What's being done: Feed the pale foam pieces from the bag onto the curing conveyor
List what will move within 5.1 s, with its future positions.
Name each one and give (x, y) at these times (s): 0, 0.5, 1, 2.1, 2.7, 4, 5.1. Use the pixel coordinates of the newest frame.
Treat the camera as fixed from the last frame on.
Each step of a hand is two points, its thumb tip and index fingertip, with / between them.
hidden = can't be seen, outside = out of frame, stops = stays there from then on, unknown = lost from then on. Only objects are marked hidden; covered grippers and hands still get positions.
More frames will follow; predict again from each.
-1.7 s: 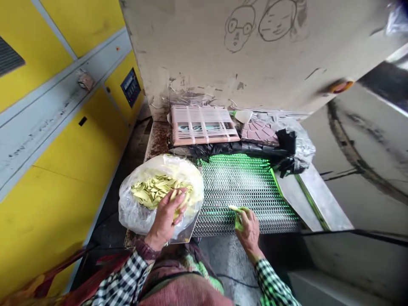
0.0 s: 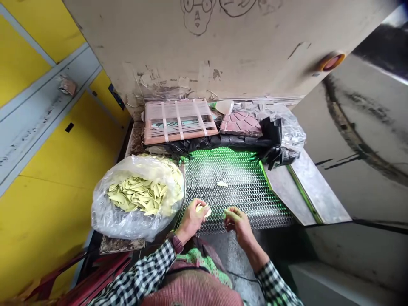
handful of pale foam pieces: (204, 211) (199, 211) (212, 214) (211, 211) (210, 221) (204, 222) hidden
pale foam piece: hidden (220, 210) (224, 190) (224, 190) hidden hidden hidden
pale foam piece: hidden hidden hidden (215, 207) (224, 192) (224, 192) hidden
pale foam piece: hidden hidden hidden hidden hidden (220, 205) (229, 182)
left hand: (209, 207)/(205, 208) (209, 211)/(204, 211) (218, 216)/(216, 213) (220, 213)/(216, 206) (219, 199)/(219, 208) (216, 204)/(213, 210) unknown
right hand: (222, 209)/(225, 216) (223, 207)/(226, 212) (223, 210)/(226, 217) (220, 204)/(220, 208) (214, 213)/(213, 212) (222, 207)/(223, 209) (206, 219)/(202, 213)

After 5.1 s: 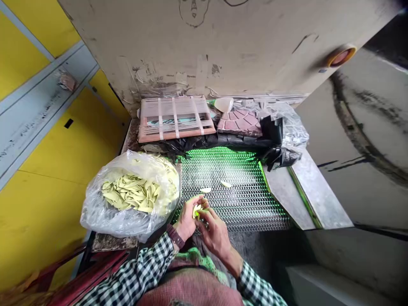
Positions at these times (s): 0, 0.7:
right hand: (200, 221)/(197, 214) (210, 216)/(206, 208)

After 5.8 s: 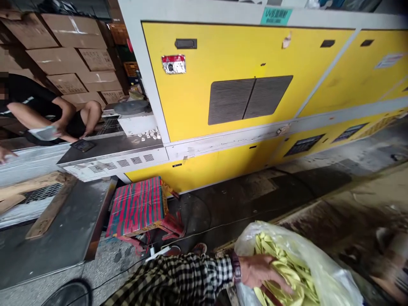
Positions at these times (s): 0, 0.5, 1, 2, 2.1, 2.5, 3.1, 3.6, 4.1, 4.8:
left hand: (305, 301)/(295, 282) (287, 271)/(283, 268) unknown

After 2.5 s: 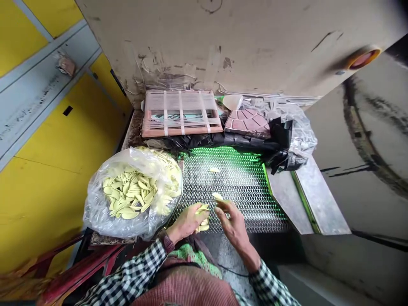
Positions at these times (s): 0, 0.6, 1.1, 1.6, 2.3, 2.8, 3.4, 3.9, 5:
handful of pale foam pieces: (203, 218) (201, 216) (193, 217) (199, 217) (203, 220) (201, 216) (202, 217) (198, 216) (203, 221)
pale foam piece: hidden (207, 207) (210, 189) (210, 189) (210, 189) hidden hidden hidden hidden
pale foam piece: hidden hidden (229, 203) (226, 182) (226, 182) hidden hidden hidden hidden
pale foam piece: hidden hidden hidden (203, 205) (223, 188) (223, 188) (223, 188) hidden hidden
pale foam piece: hidden hidden hidden hidden (216, 205) (217, 193) (217, 193) (217, 193) hidden
pale foam piece: hidden hidden hidden hidden hidden (204, 215) (220, 188) (217, 170) hidden
pale foam piece: hidden hidden hidden hidden hidden hidden hidden (194, 210) (216, 177)
left hand: (210, 213)/(206, 216) (206, 205)/(204, 209) (200, 205)/(197, 211) (201, 204)/(200, 205) (206, 207)/(204, 210) (205, 202)/(204, 205) (207, 205)/(205, 208) (202, 199)/(200, 204) (206, 202)/(207, 209)
right hand: (218, 208)/(214, 203) (213, 206)/(212, 210) (234, 208)/(230, 206) (205, 203)/(206, 208) (217, 207)/(217, 209) (209, 220)/(206, 218) (225, 200)/(223, 194) (206, 204)/(207, 209) (218, 215)/(215, 210)

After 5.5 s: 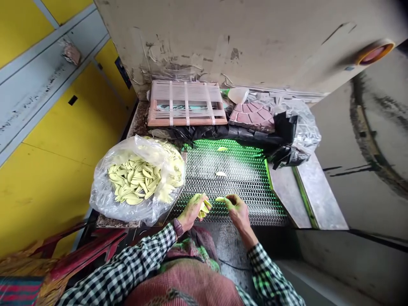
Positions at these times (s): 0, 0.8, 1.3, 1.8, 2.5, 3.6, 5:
handful of pale foam pieces: (204, 208) (203, 207) (203, 205) (207, 203) (207, 197) (209, 197) (207, 204)
pale foam piece: (221, 199) (222, 169) (222, 169) hidden hidden hidden hidden
pale foam piece: hidden (210, 203) (223, 199) (228, 182) (223, 168) hidden hidden
left hand: (207, 195)/(208, 201) (207, 198)/(208, 196) (206, 197)/(206, 193) (208, 197)/(207, 191) (210, 192)/(207, 184) (213, 194)/(212, 188) (210, 198)/(210, 191)
right hand: (225, 198)/(225, 200) (216, 207)/(213, 201) (227, 197)/(227, 201) (230, 186)/(227, 183) (215, 197)/(213, 193) (214, 203)/(210, 202) (209, 203)/(211, 203)

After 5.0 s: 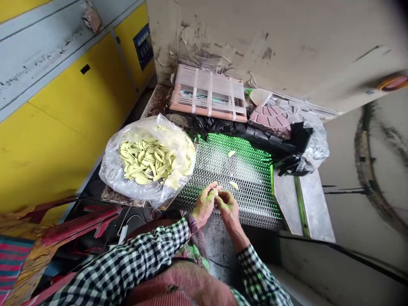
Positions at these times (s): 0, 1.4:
left hand: (217, 190)/(218, 183) outside
right hand: (217, 194)/(216, 195) outside

